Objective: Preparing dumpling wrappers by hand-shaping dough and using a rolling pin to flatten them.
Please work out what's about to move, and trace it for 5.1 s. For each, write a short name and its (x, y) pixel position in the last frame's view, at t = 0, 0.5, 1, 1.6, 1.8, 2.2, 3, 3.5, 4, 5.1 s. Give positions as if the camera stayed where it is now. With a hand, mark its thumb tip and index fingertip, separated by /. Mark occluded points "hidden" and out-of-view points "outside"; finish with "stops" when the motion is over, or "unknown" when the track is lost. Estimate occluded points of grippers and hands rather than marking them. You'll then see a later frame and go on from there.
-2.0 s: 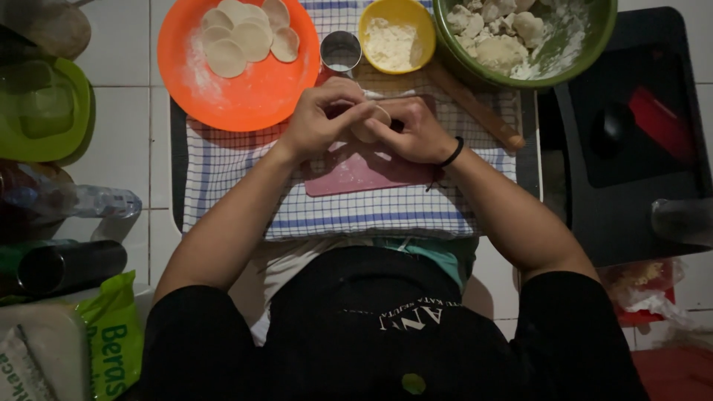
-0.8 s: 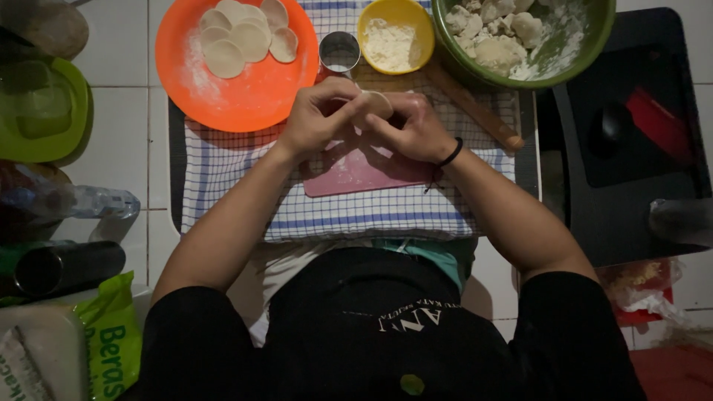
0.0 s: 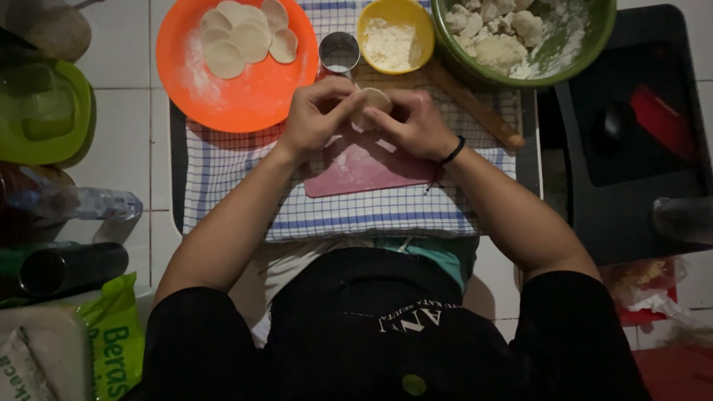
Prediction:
left hand: (359, 94)/(360, 94) (360, 94)/(360, 97) (367, 98)/(366, 101) (365, 101)/(366, 105) (357, 99)/(362, 100) (368, 103)/(365, 108) stops
right hand: (366, 113)/(380, 124) (359, 128)/(370, 126) (368, 114)/(373, 108) (362, 127)/(369, 125) (367, 111)/(371, 106) (364, 120)/(371, 119) (372, 99)/(374, 100) (368, 119)/(376, 122) stops

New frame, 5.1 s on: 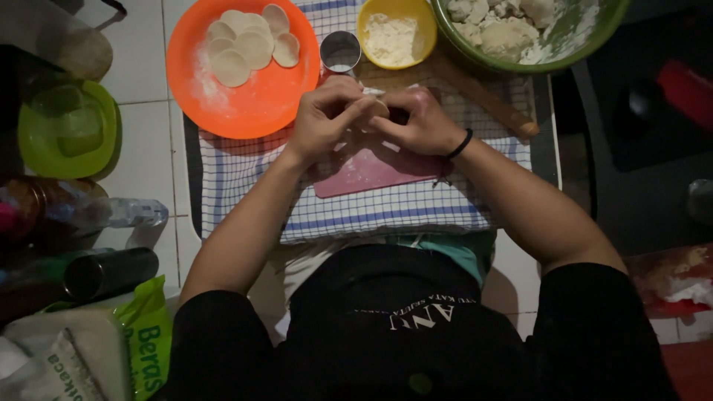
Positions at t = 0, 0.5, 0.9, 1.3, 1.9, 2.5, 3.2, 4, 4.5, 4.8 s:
left hand: (371, 104)/(370, 103) (370, 102)/(368, 95) (360, 92)/(364, 93) (369, 102)/(366, 108) (362, 98)/(364, 101) (364, 100)/(362, 100) (358, 94)/(359, 97) (371, 109)/(366, 105) (355, 90)/(358, 88) (366, 100)/(365, 105)
right hand: (368, 121)/(380, 125) (371, 111)/(378, 120) (372, 112)/(377, 119) (362, 121)/(375, 127) (365, 119)/(377, 126) (372, 113)/(372, 113) (377, 110)/(372, 107) (372, 119)/(380, 123) (372, 104)/(380, 117) (364, 115)/(376, 125)

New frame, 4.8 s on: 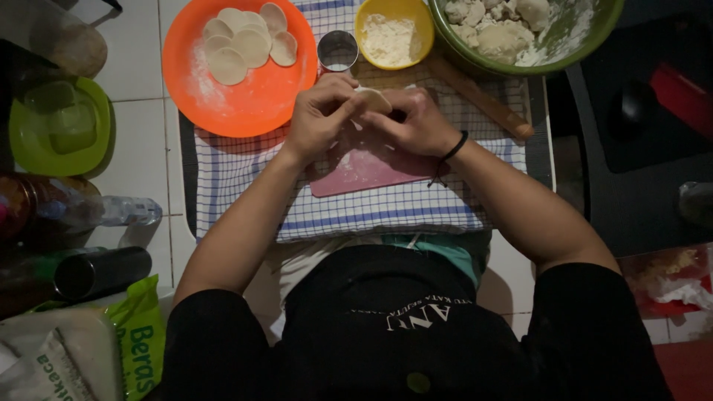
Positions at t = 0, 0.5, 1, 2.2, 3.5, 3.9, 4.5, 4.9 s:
left hand: (364, 100)/(364, 104) (363, 99)/(366, 98) (349, 88)/(355, 87) (359, 93)/(359, 93) (370, 111)/(366, 106) (362, 96)/(364, 87) (367, 103)/(366, 106) (370, 107)/(369, 105)
right hand: (363, 115)/(374, 125) (367, 113)/(382, 127) (368, 105)/(378, 114) (371, 107)/(376, 109) (373, 123)/(373, 125) (368, 101)/(377, 115) (362, 118)/(379, 132) (368, 119)/(376, 132)

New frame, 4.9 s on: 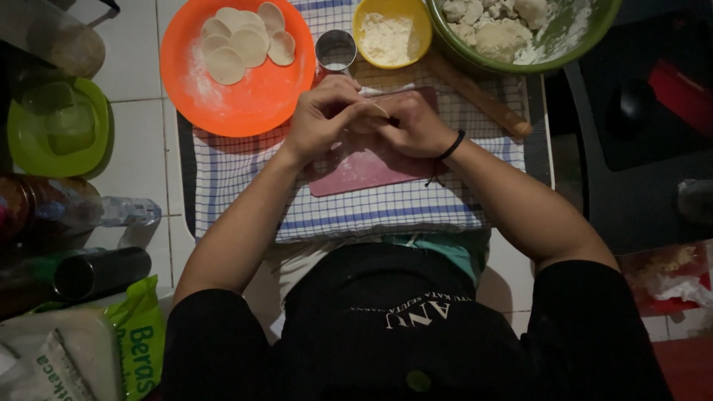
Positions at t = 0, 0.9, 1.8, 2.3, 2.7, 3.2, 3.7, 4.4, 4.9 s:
round dough wrapper: (369, 116) (369, 107) (370, 109) (370, 111) (373, 116) (369, 115) (366, 113) (369, 130) (381, 156)
left hand: (370, 107)/(369, 105) (364, 98)/(363, 100) (360, 103)/(361, 106) (365, 106)/(365, 110) (367, 111)/(367, 111) (370, 112)/(371, 111) (368, 110)/(365, 109) (362, 117)/(367, 120) (381, 149)/(390, 136)
right hand: (368, 120)/(375, 132) (361, 117)/(374, 128) (367, 123)/(370, 123) (367, 128)/(373, 124) (370, 127)/(374, 125) (377, 129)/(378, 127) (366, 124)/(377, 127) (374, 103)/(366, 100) (358, 125)/(352, 115)

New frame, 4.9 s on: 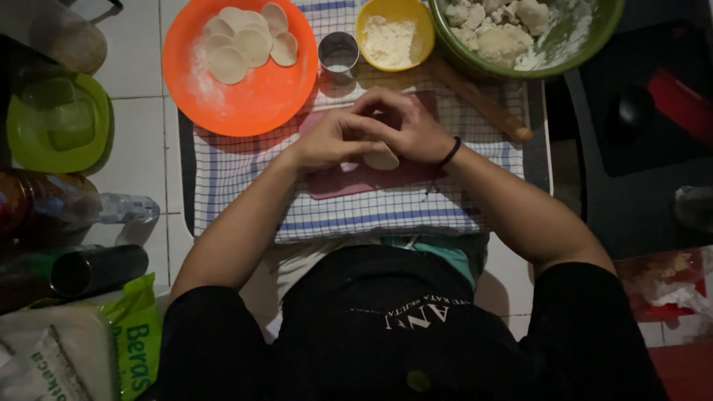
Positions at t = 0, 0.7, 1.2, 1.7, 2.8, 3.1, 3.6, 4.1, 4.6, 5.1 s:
round dough wrapper: (381, 155) (380, 152) (378, 154) (377, 155) (376, 152) (376, 153) (375, 152) (376, 152) (375, 151) (366, 122)
left hand: (380, 148)/(389, 135) (380, 144)/(391, 130) (379, 144)/(391, 130) (379, 145)/(392, 128) (380, 143)/(392, 128) (379, 146)/(392, 129) (380, 144)/(392, 128) (382, 145)/(393, 128) (380, 138)/(390, 122) (371, 107)/(371, 108)
right hand: (358, 124)/(352, 113) (362, 122)/(357, 110) (356, 121)/(351, 110) (357, 122)/(350, 106) (357, 121)/(350, 107) (358, 121)/(353, 108) (357, 119)/(350, 103) (357, 120)/(351, 107) (362, 113)/(357, 107) (372, 102)/(368, 111)

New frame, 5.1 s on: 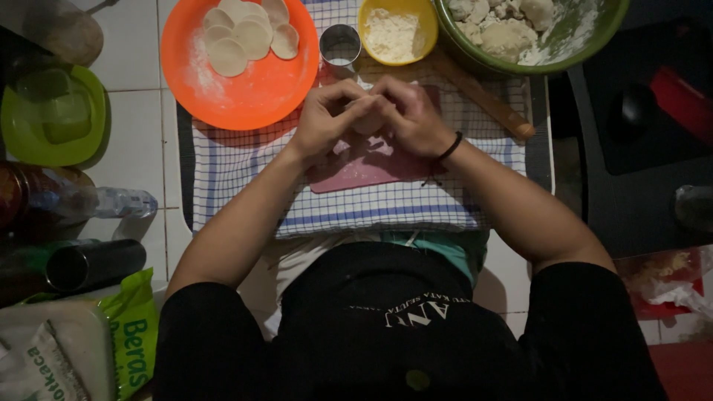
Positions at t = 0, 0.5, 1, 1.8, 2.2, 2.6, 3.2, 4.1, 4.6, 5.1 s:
round dough wrapper: (369, 118) (367, 115) (369, 111) (371, 108) (368, 110) (370, 109) (374, 100) (379, 104) (377, 106) (374, 112)
left hand: (374, 103)/(375, 104) (369, 92)/(373, 97) (361, 91)/(363, 101) (371, 97)/(374, 88) (366, 99)/(365, 91) (375, 103)/(372, 107) (376, 98)/(367, 108) (366, 100)/(369, 104) stops
right hand: (375, 97)/(371, 107) (367, 99)/(384, 127) (367, 111)/(369, 125) (376, 96)/(398, 129) (372, 115)/(394, 136) (364, 121)/(385, 139) (368, 117)/(381, 131) (372, 120)/(386, 129) (366, 122)/(382, 130) (369, 117)/(380, 130)

